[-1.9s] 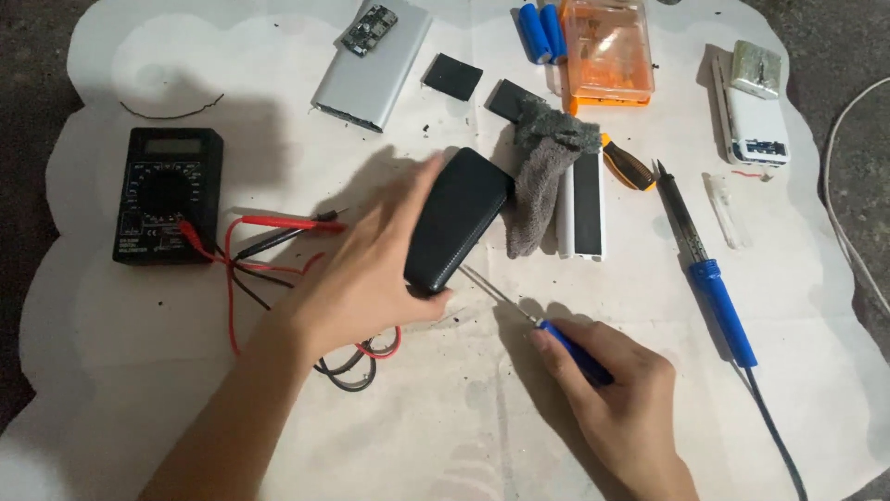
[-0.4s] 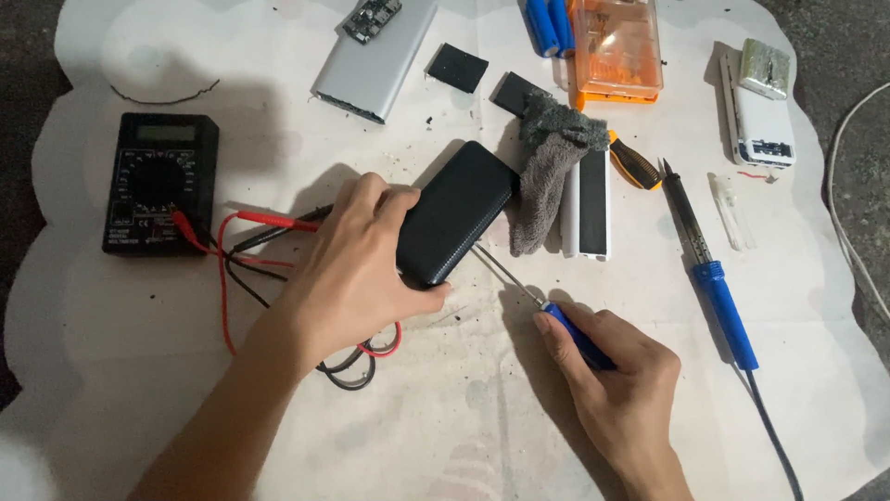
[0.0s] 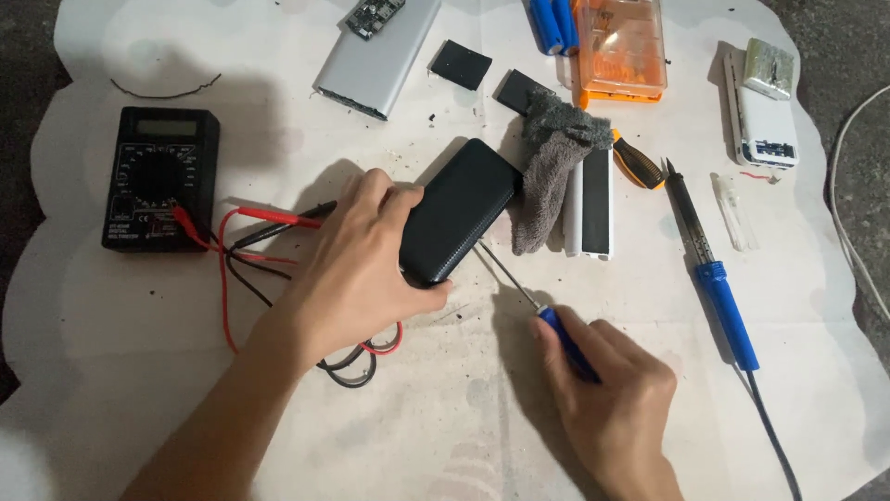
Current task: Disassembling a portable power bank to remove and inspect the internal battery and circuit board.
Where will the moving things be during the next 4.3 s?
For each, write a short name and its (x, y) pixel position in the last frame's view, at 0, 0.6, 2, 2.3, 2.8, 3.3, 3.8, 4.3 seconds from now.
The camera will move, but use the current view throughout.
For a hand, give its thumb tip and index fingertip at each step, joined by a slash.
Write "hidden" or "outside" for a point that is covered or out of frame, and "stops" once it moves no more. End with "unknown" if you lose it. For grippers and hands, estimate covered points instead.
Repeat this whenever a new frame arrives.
black power bank: (459, 212) (462, 212) (440, 246) (440, 241) (449, 246) stops
blue-handled screwdriver: (548, 316) (556, 288) (603, 288) (593, 318) (570, 309) (563, 359) (551, 369) (539, 386)
left hand: (450, 289)/(418, 194) (448, 285)/(420, 191) (446, 313)/(496, 254) (467, 332)/(445, 163) (473, 321)/(451, 186) (469, 322)/(452, 188) (460, 328)/(453, 186) (459, 328)/(451, 186)
right hand: (537, 330)/(551, 311) (548, 286)/(573, 321) (605, 301)/(597, 290) (588, 331)/(586, 311) (568, 327)/(568, 303) (559, 378)/(568, 353) (539, 389)/(551, 356) (519, 399)/(541, 372)

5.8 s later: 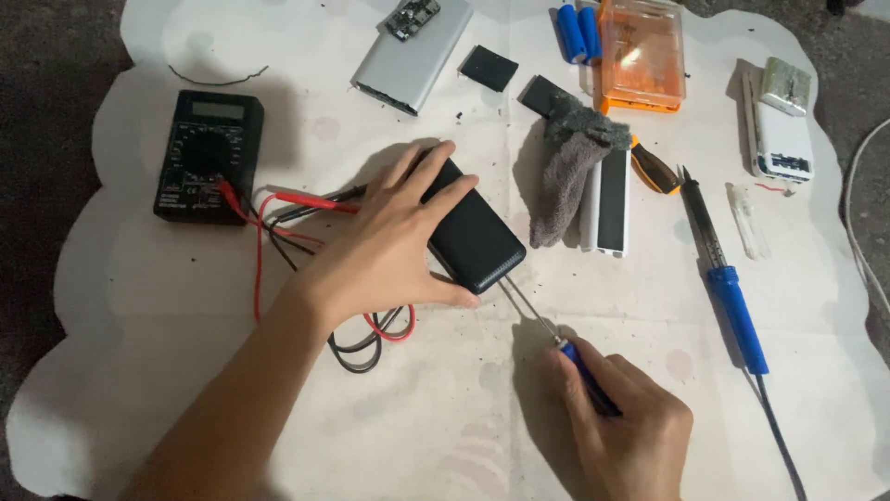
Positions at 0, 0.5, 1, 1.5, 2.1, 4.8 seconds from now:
black power bank: (469, 228) (469, 229) (469, 230) (468, 229) (474, 209) (444, 169)
blue-handled screwdriver: (566, 348) (564, 360) (584, 335) (573, 334) (595, 249) (561, 231)
left hand: (475, 306)/(474, 183) (475, 307)/(475, 184) (474, 307)/(475, 184) (471, 304)/(475, 181) (515, 266)/(452, 156) (457, 221)/(416, 133)
right hand: (558, 364)/(569, 344) (555, 354)/(568, 346) (576, 348)/(591, 337) (562, 342)/(579, 347) (586, 267)/(591, 239) unknown

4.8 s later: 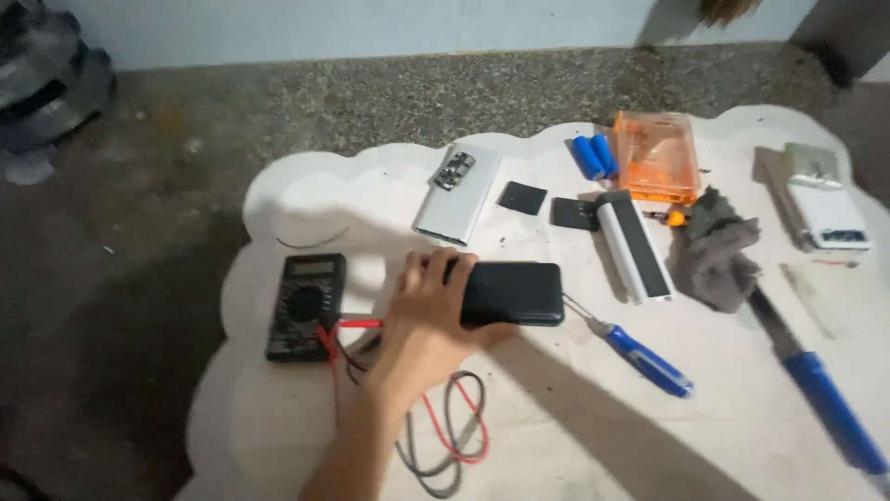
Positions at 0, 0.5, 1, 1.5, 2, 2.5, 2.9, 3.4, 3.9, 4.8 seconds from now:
black power bank: (498, 292) (500, 295) (504, 300) (503, 304) (504, 307) (505, 306) (505, 305) (511, 311) (511, 310) (525, 313)
blue-handled screwdriver: (617, 338) (617, 338) (638, 324) (645, 342) (653, 370) (659, 378) (645, 402) (621, 402) (616, 416) (637, 400)
left hand: (517, 339)/(470, 264) (501, 329)/(466, 253) (500, 333)/(471, 261) (497, 338)/(475, 264) (498, 340)/(477, 268) (499, 341)/(478, 267) (500, 342)/(479, 272) (505, 347)/(483, 275) (504, 347)/(484, 274) (541, 361)/(484, 289)

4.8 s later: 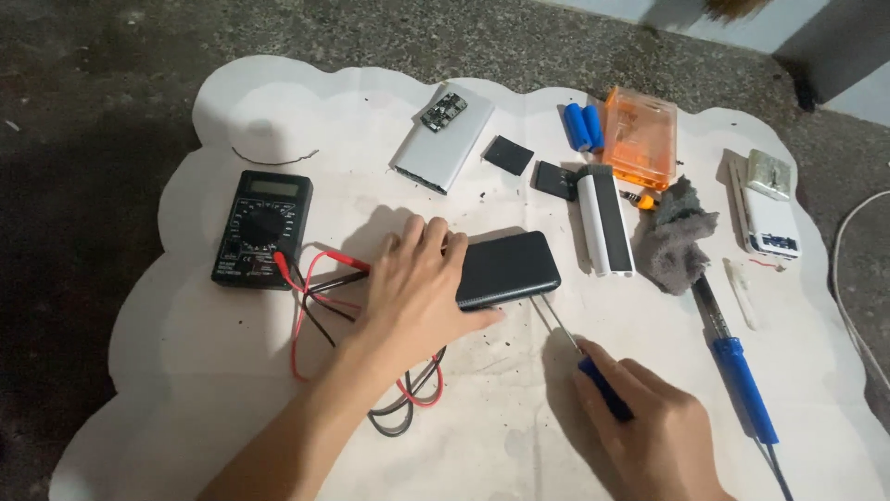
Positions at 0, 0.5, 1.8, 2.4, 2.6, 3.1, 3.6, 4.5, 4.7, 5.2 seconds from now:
black power bank cover: hidden hidden hidden hidden hidden hidden (490, 233) (451, 203) stops
blue-handled screwdriver: (585, 363) (576, 372) (549, 382) (522, 381) (519, 384) (518, 358) (496, 376) (598, 376) (595, 375) (626, 327)
left hand: (502, 318)/(456, 240) (461, 317)/(450, 256) (460, 316)/(441, 269) (462, 317)/(440, 271) (460, 317)/(439, 272) (469, 318)/(444, 268) (461, 250)/(447, 233) (493, 299)/(480, 252) (493, 293)/(474, 253) (485, 284)/(476, 252)
right hand: (584, 380)/(582, 345) (569, 389)/(572, 361) (544, 395)/(543, 357) (518, 393)/(521, 353) (510, 396)/(519, 349) (517, 370)/(517, 329) (493, 388)/(497, 345) (586, 386)/(593, 358) (583, 387)/(592, 358) (620, 337)/(614, 307)

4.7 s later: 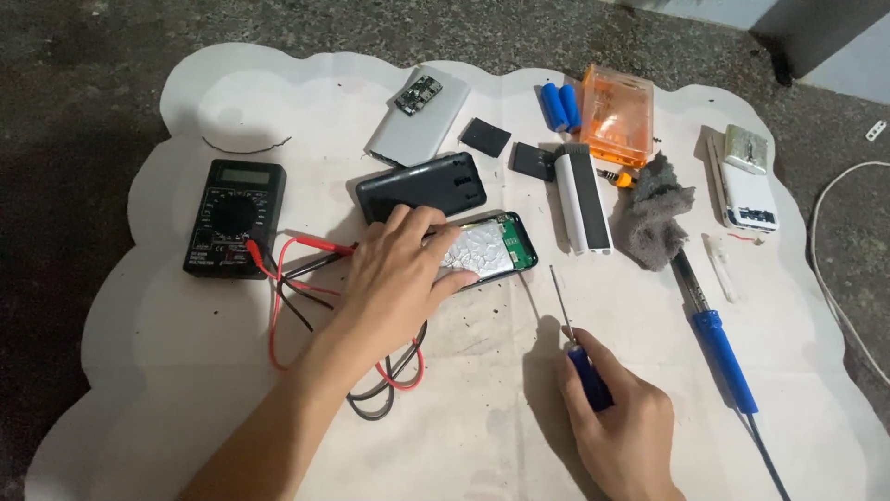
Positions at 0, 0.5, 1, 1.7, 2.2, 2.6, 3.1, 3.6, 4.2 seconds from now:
black power bank: (474, 253) (473, 255) (469, 256) (474, 248) (478, 219) stops
silver pouch battery: (469, 252) (468, 254) (465, 254) (467, 241) (458, 215) (516, 263) (509, 249) (499, 260) (513, 267)
blue-handled screwdriver: (576, 354) (604, 304) (579, 244) (573, 278) (582, 315) (660, 324) (660, 324) hidden hidden
left hand: (472, 276)/(452, 236) (464, 267)/(454, 235) (461, 269)/(455, 235) (476, 262)/(465, 221) (437, 212)/(438, 193) (510, 281)/(504, 254) (502, 277)/(480, 282) (514, 279)/(466, 284) (491, 276)/(497, 268)
right hand: (565, 366)/(574, 339) (599, 315)/(593, 286) (573, 245)/(577, 243) (564, 281)/(558, 262) (567, 330)/(570, 301) (512, 295)/(511, 255) (551, 294)/(539, 268) (536, 299)/(535, 273) (556, 305)/(542, 296)

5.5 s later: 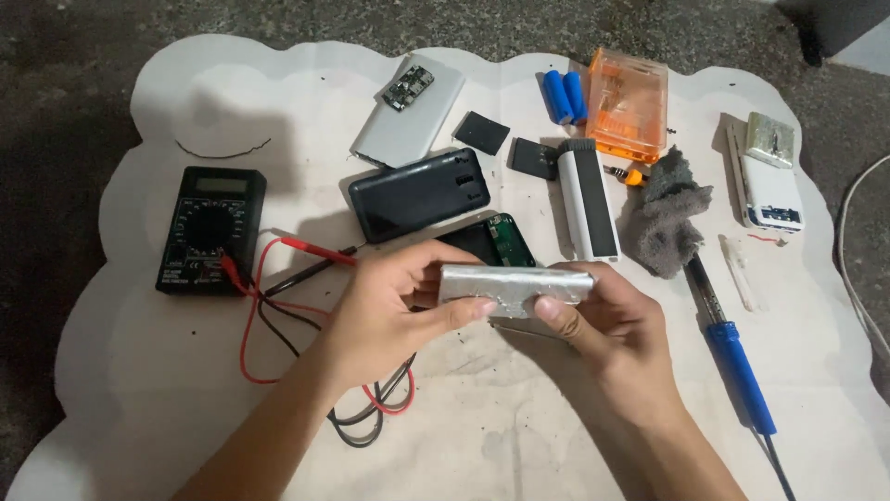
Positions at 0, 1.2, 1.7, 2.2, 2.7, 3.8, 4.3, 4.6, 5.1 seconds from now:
silver pouch battery: (515, 289) (510, 278) (520, 299) (514, 305) (516, 311) (507, 307) (500, 321) (500, 306) (499, 287)
left hand: (487, 309)/(485, 276) (490, 307)/(486, 259) (486, 279)/(491, 312) (479, 284)/(491, 270) (499, 302)/(501, 268) (516, 319)/(515, 284) (501, 341)/(503, 314) (467, 305)/(484, 255) (523, 308)/(503, 370)
right hand: (543, 307)/(545, 281) (541, 318)/(554, 249) (558, 293)/(557, 249) (554, 289)/(536, 246) (549, 297)/(545, 250) (494, 321)/(495, 293) (489, 337)/(474, 296) (480, 339)/(479, 305) (474, 320)/(486, 316)

